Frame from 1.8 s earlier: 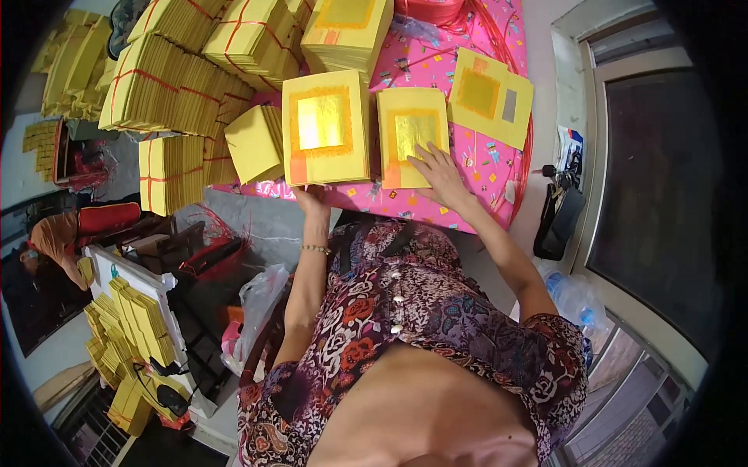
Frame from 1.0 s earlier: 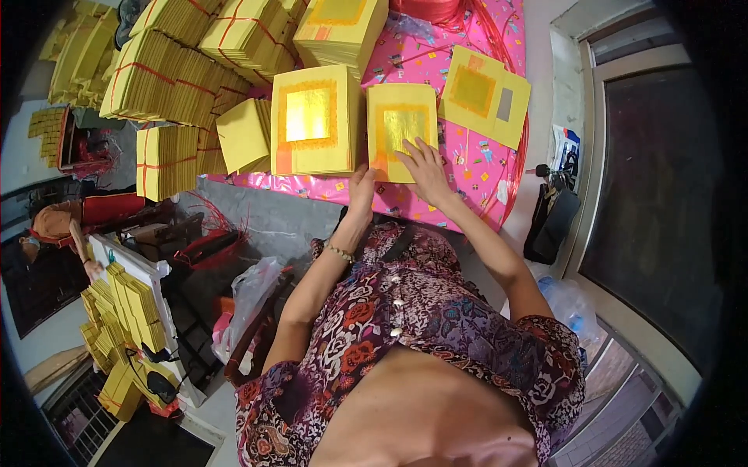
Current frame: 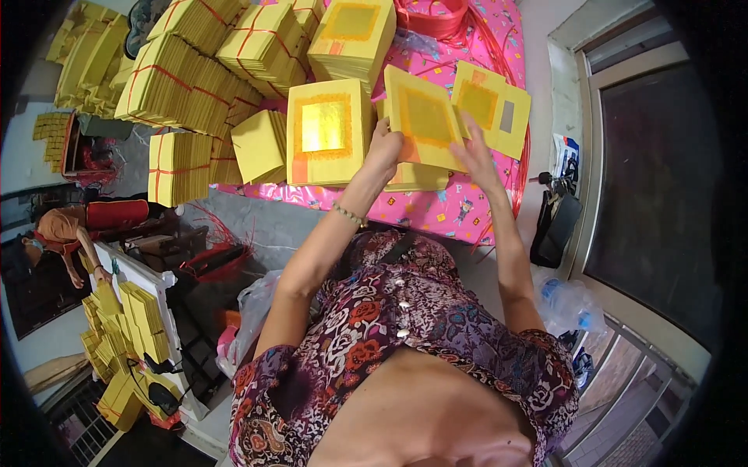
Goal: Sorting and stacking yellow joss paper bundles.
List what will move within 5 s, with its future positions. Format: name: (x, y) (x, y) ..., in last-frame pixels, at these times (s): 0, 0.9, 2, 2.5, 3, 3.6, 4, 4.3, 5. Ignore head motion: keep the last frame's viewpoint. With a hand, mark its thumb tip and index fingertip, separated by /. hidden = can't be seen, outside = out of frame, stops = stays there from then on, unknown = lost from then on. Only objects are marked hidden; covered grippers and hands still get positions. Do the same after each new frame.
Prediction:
thin batch of gold-foil joss paper: (424, 119) (341, 134) (323, 133) (323, 133) (323, 133) (323, 133) (323, 133) hidden hidden
thick stack of silver-foil joss paper: (415, 176) (415, 176) (410, 145) (410, 145) (405, 145) (425, 136) (402, 94) (349, 106) (332, 128)
left hand: (400, 138)/(402, 118) (313, 156)/(309, 136) (351, 178)/(340, 153) (395, 178)/(384, 183) (396, 171)/(389, 179) (414, 140)/(416, 141) (376, 125)/(371, 111) (310, 124)/(320, 119) (307, 160)/(310, 146)
right hand: (447, 149)/(455, 119) (366, 147)/(377, 132) (437, 143)/(441, 144) (429, 161)/(437, 169) (431, 156)/(431, 164) (464, 133)/(447, 133) (461, 108)/(433, 105) (408, 105)/(378, 103) (376, 152)/(371, 132)

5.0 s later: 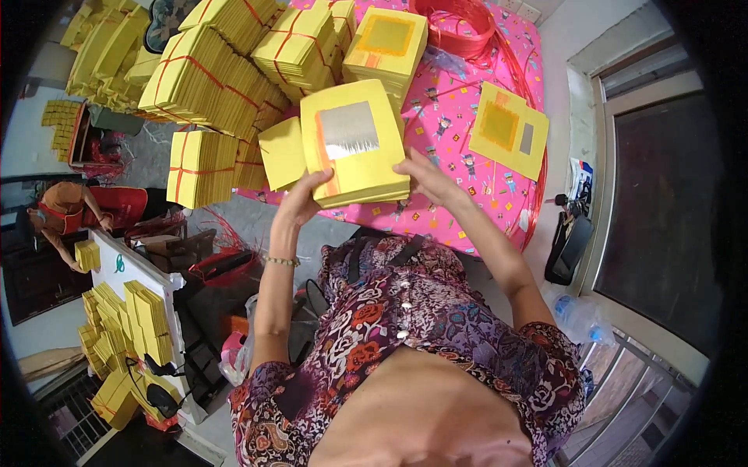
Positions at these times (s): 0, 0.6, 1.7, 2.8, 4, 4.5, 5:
thick stack of silver-foil joss paper: (353, 140) (355, 142) (367, 193) stops
small batch of yellow joss paper sheets: hidden hidden (351, 136) (349, 133) (348, 128) (377, 153) (362, 130)
left hand: (328, 169)/(330, 158) (339, 180)/(308, 170) (327, 196)/(326, 188) (329, 190)/(324, 185) (297, 160)/(289, 145) (361, 156)/(362, 134) (347, 144)/(339, 118)
right hand: (395, 164)/(391, 148) (405, 178)/(412, 156) (389, 181)/(390, 176) (394, 179)/(386, 162) (397, 114)/(396, 87) (373, 117)/(355, 106) (386, 146)/(378, 109)

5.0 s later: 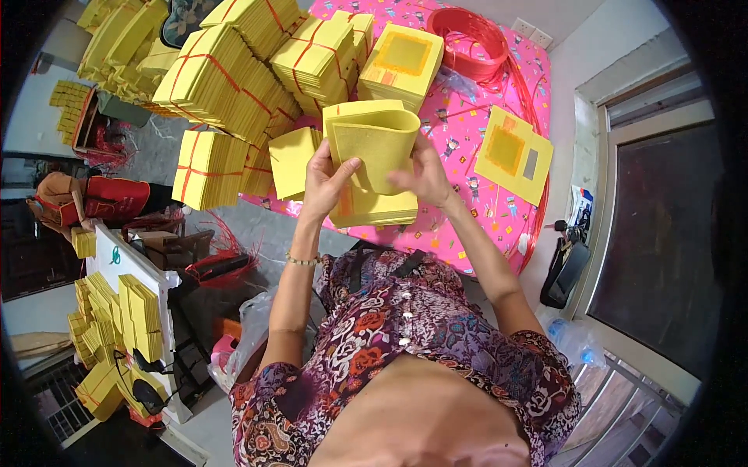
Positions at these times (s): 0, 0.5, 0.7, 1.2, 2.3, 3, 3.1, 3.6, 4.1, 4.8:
small batch of yellow joss paper sheets: (374, 147) (375, 144) (376, 144) (379, 147) (385, 163) (370, 160) (372, 161) (378, 154) (385, 147) (391, 170)
left hand: (359, 160)/(353, 135) (365, 151)/(356, 126) (368, 146)/(358, 120) (373, 149)/(362, 120) (375, 163)/(361, 132) (365, 168)/(356, 143) (367, 168)/(357, 143) (366, 162)/(357, 140) (376, 138)/(370, 124) (380, 163)/(372, 136)
right hand: (397, 164)/(390, 129) (379, 155)/(391, 123) (381, 149)/(386, 124) (385, 157)/(387, 127) (399, 147)/(395, 132) (381, 164)/(380, 125) (382, 164)/(372, 131) (398, 154)/(416, 104) (397, 143)/(395, 125) (417, 132)/(407, 127)

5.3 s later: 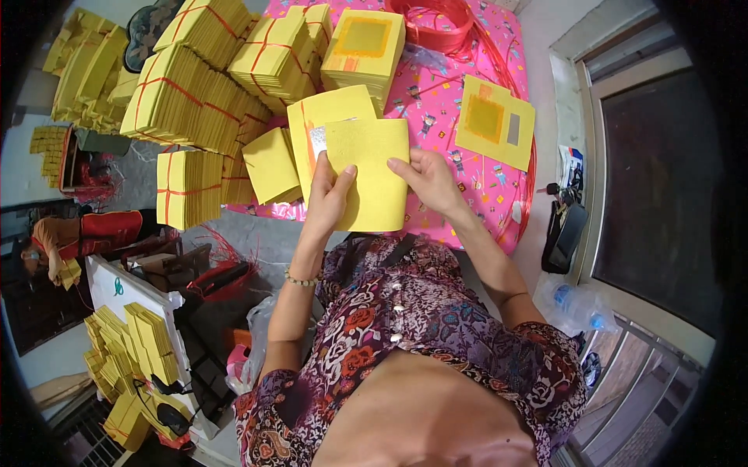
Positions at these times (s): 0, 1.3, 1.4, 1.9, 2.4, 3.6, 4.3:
small batch of yellow joss paper sheets: (368, 173) (416, 192) (424, 191) (433, 191) (424, 208) stops
left hand: (353, 165)/(346, 142) (402, 186)/(397, 171) (409, 188)/(403, 168) (344, 210)/(336, 184) (330, 217)/(324, 191) unknown
right hand: (391, 162)/(384, 162) (449, 182)/(441, 179) (452, 185)/(444, 181) (449, 183)/(452, 185) (385, 200)/(377, 172) (379, 185)/(382, 182) (377, 184)/(380, 181)

